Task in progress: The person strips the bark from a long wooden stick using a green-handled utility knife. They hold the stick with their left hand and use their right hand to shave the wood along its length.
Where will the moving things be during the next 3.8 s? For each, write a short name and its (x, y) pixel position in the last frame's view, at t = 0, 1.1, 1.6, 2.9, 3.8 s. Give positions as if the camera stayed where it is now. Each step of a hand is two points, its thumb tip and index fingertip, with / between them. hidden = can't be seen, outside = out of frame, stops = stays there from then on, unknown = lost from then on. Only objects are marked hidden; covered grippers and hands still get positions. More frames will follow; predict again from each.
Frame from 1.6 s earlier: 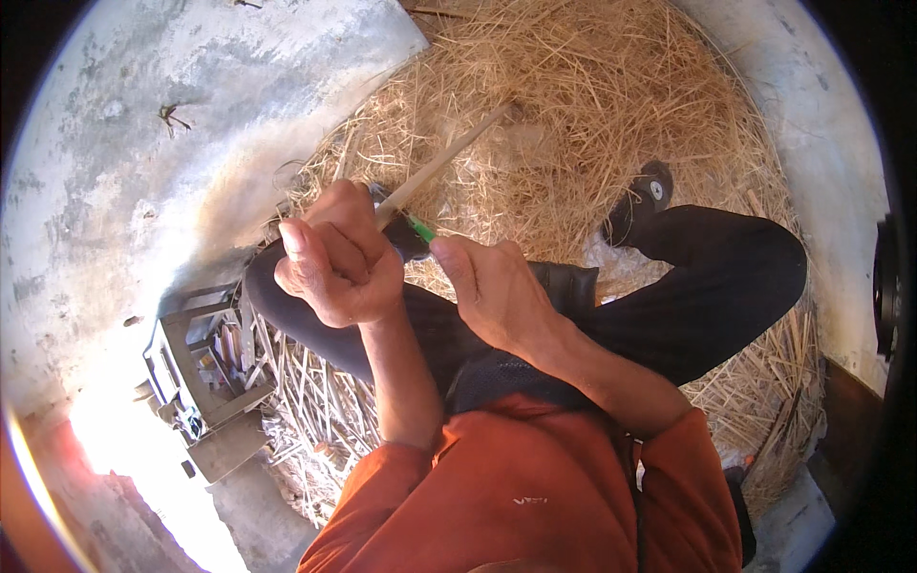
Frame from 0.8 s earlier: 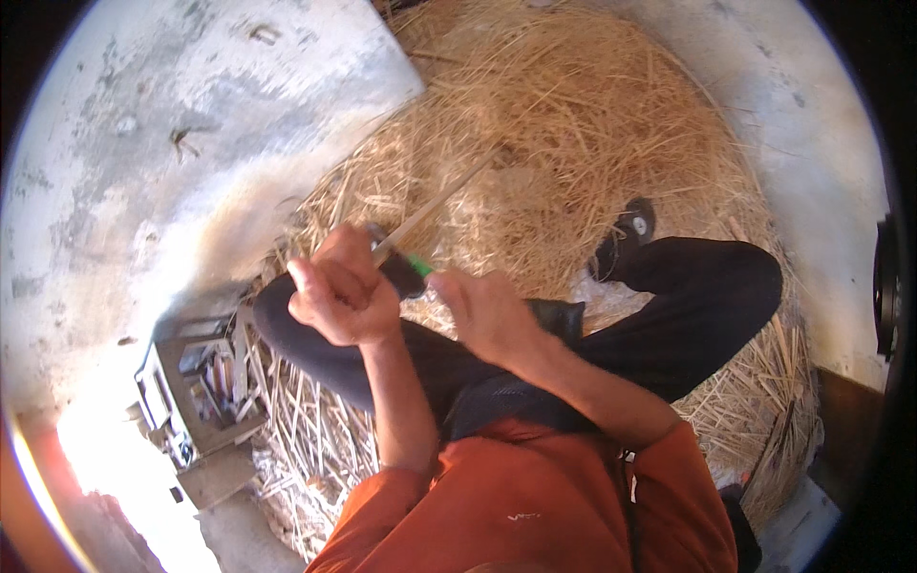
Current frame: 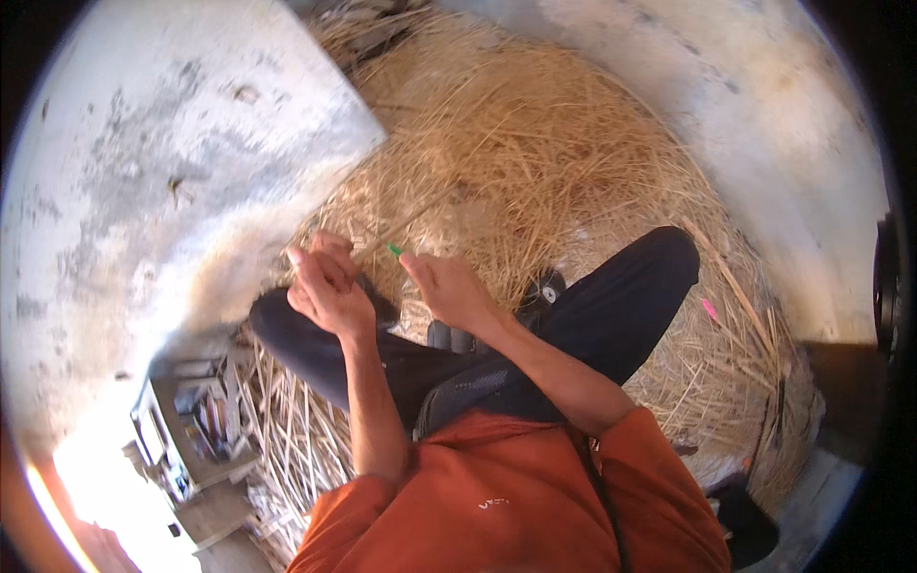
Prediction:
long wooden stick: (398, 226) (370, 241) (380, 230) (358, 250) (379, 244)
green-handled utility knife: (396, 251) (414, 238) (410, 230) (404, 242) (405, 254)
left hand: (293, 249)/(335, 287) (280, 268)/(322, 301) (294, 242)/(325, 284) (277, 267)/(320, 274) (278, 275)/(320, 282)
right hand: (410, 259)/(419, 273) (417, 245)/(434, 267) (427, 237)/(443, 255) (405, 252)/(429, 273) (411, 258)/(430, 286)

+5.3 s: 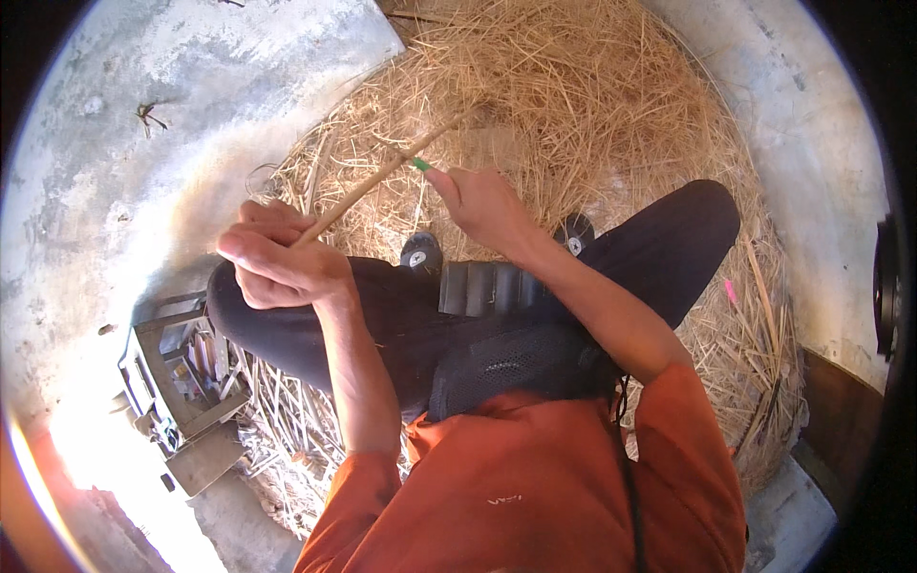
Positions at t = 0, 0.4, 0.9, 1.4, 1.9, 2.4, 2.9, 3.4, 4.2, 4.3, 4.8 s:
long wooden stick: (372, 182) (369, 184) (369, 183) (377, 177) (382, 183) (383, 174) hidden hidden (381, 30) (388, 44) (364, 91)
green-handled utility knife: (421, 165) (497, 158) (424, 196) (440, 160) (418, 190) (410, 192) (460, 100) hidden hidden hidden (477, 13)
left hand: (218, 241)/(285, 244) (219, 245)/(284, 243) (232, 240)/(302, 234) (228, 244)/(294, 234) (230, 258)/(299, 253) (228, 252)/(307, 237) (355, 15)/(355, 21) (473, 220)/(452, 202) (368, 111)/(369, 106) (353, 3)/(360, 14) outside
right hand: (444, 173)/(459, 181) (505, 165)/(512, 185) (436, 208)/(451, 231) (444, 169)/(468, 199) (432, 199)/(456, 221) (428, 202)/(450, 228) (459, 131)/(475, 125) (474, 20)/(476, 50) (506, 8)/(502, 54) (502, 7)/(499, 55) (479, 35)/(485, 76)

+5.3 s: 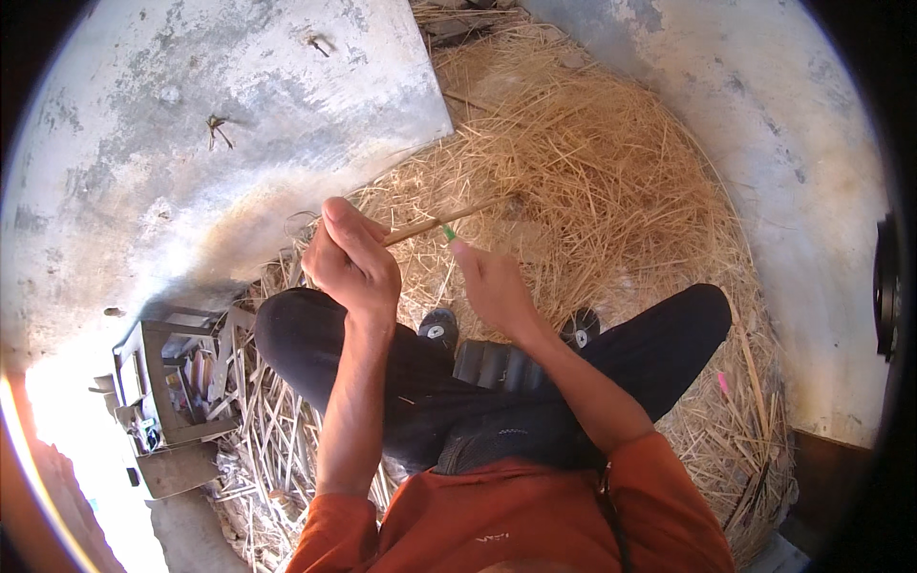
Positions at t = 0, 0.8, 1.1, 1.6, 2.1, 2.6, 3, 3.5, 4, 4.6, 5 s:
long wooden stick: (427, 225) (422, 246) (428, 252) (425, 260) (444, 250) (428, 254) (427, 255) (448, 253) (420, 253) (441, 246) (424, 242)
green-handled utility knife: (450, 235) (430, 266) (433, 268) (444, 279) (510, 255) (467, 273) (462, 266) (461, 275) (449, 256) (481, 241) (476, 227)
left hand: (331, 202)/(371, 231) (323, 252)/(369, 272) (331, 265)/(378, 277) (330, 264)/(370, 276) (356, 256)/(396, 271) (346, 262)/(391, 278) (336, 263)/(383, 279) (344, 264)/(392, 276) (322, 260)/(373, 275) (327, 261)/(377, 278) (307, 249)/(360, 264)
right hand: (460, 245)/(472, 278) (439, 281)/(457, 302) (439, 285)/(455, 306) (446, 292)/(462, 306) (509, 278)/(510, 293) (475, 285)/(483, 302) (462, 285)/(475, 305) (471, 284)/(485, 304) (460, 271)/(474, 293) (484, 254)/(496, 276) (483, 239)/(498, 258)

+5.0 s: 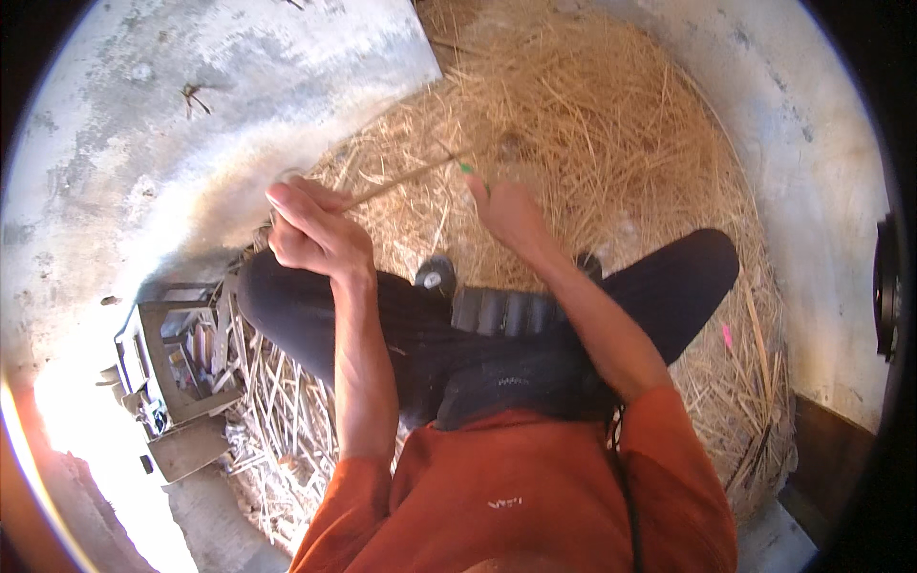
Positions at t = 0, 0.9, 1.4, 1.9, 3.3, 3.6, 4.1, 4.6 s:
long wooden stick: (403, 179) (407, 179) (436, 175) (432, 176) (435, 149) (419, 179) (419, 177) (413, 173)
green-handled utility knife: (466, 168) (540, 193) (437, 229) (461, 208) (460, 205) (468, 205) (456, 198) (484, 177)
left hand: (275, 197)/(336, 208) (288, 187)/(347, 202) (335, 214)/(374, 231) (328, 204)/(369, 228) (354, 176)/(381, 208) (367, 175)/(376, 209) (360, 162)/(368, 196) (339, 166)/(354, 202)
right hand: (473, 179)/(491, 199) (534, 187)/(540, 196) (449, 240)/(462, 260) (466, 223)/(478, 241) (471, 217)/(473, 228) (477, 213)/(482, 231) (469, 205)/(476, 226) (483, 192)/(492, 207)

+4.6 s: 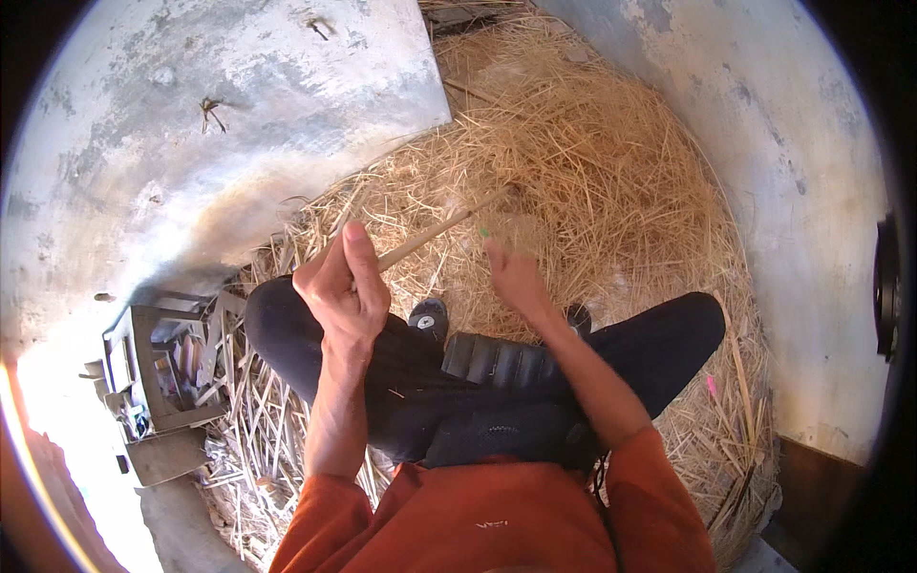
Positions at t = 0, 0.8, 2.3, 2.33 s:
green-handled utility knife: (484, 233) (451, 279) (480, 232) (479, 230)
left hand: (358, 224)/(367, 257) (363, 251)/(369, 275) (352, 233)/(363, 259) (351, 233)/(362, 259)
right hand: (483, 249)/(490, 262) (460, 291)/(469, 312) (478, 246)/(485, 270) (481, 241)/(488, 264)

